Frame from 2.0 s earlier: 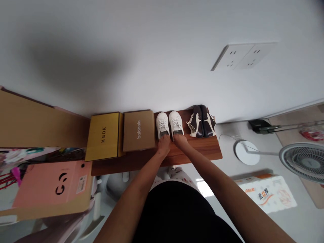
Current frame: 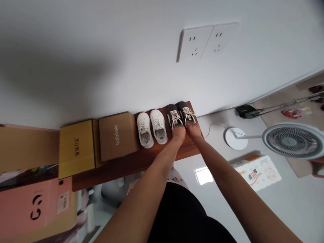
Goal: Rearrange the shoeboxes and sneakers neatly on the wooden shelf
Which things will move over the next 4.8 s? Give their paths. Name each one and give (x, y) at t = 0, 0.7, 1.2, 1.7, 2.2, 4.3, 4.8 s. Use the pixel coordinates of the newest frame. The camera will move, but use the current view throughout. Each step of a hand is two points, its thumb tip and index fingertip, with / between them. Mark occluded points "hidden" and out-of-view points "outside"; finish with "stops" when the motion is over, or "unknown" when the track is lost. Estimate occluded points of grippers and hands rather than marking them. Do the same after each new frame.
yellow shoebox: (78, 147) (78, 147) (78, 147) (62, 154) (79, 148) stops
left hand: (181, 129)/(182, 131) (183, 132)/(182, 131) (104, 170)/(108, 172) (64, 179)/(60, 177) (95, 179)/(99, 169) (180, 129)/(180, 128) unknown
right hand: (188, 128)/(188, 127) (186, 129)/(188, 127) (141, 162)/(143, 164) (120, 157)/(131, 151) (111, 168)/(109, 164) (197, 122)/(195, 125) (196, 129)/(199, 124)

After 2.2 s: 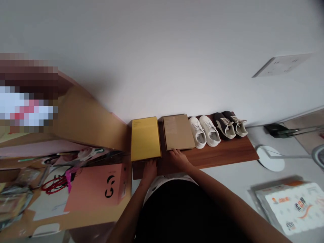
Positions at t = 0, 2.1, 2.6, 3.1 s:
black sneaker with cream laces: (236, 124) (250, 120) (248, 119) (243, 123)
left hand: (155, 168)/(157, 160) (232, 132)/(231, 131) unknown
right hand: (173, 158)/(169, 156) (249, 127)/(245, 130) (248, 133)/(249, 130) (206, 160)/(204, 160)

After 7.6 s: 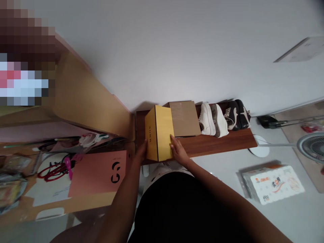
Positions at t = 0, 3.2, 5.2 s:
yellow shoebox: (159, 133) (151, 124) (151, 124)
brown shoebox: (184, 119) (183, 119) (192, 117)
left hand: (147, 139)/(152, 141) (187, 132)/(177, 124) (181, 125)/(176, 126)
right hand: (171, 146)/(171, 136) (192, 125)/(189, 127) (209, 120)/(206, 116)

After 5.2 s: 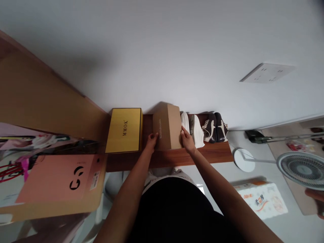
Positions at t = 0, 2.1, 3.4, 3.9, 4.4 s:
brown shoebox: (167, 126) (158, 127) stops
white sneaker: (196, 131) (196, 130) (197, 126) (193, 125) (191, 125)
left hand: (157, 133)/(153, 133) (182, 141)/(176, 137) (188, 140)/(188, 138) (185, 139)/(184, 138) (184, 139)/(183, 139)
right hand: (181, 131)/(181, 126) (199, 142)/(199, 143) (194, 140)/(196, 139) (192, 140)/(192, 138) (191, 139)/(190, 138)

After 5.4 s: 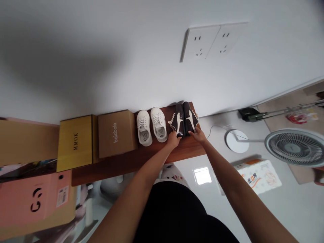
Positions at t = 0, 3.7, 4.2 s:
yellow shoebox: (76, 142) (73, 149) (75, 146)
brown shoebox: (116, 134) (118, 141) (122, 135)
left hand: (179, 139)/(177, 135) (54, 173)/(55, 172) (89, 174)/(88, 172)
right hand: (189, 131)/(191, 131) (118, 157)/(129, 153) (116, 161)/(115, 157)

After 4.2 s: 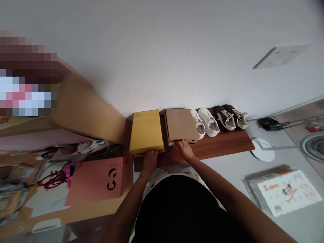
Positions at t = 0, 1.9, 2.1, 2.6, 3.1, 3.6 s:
right hand: (179, 147)/(176, 145) (222, 126)/(221, 122) (236, 124)/(236, 120) (246, 115)/(243, 120) unknown

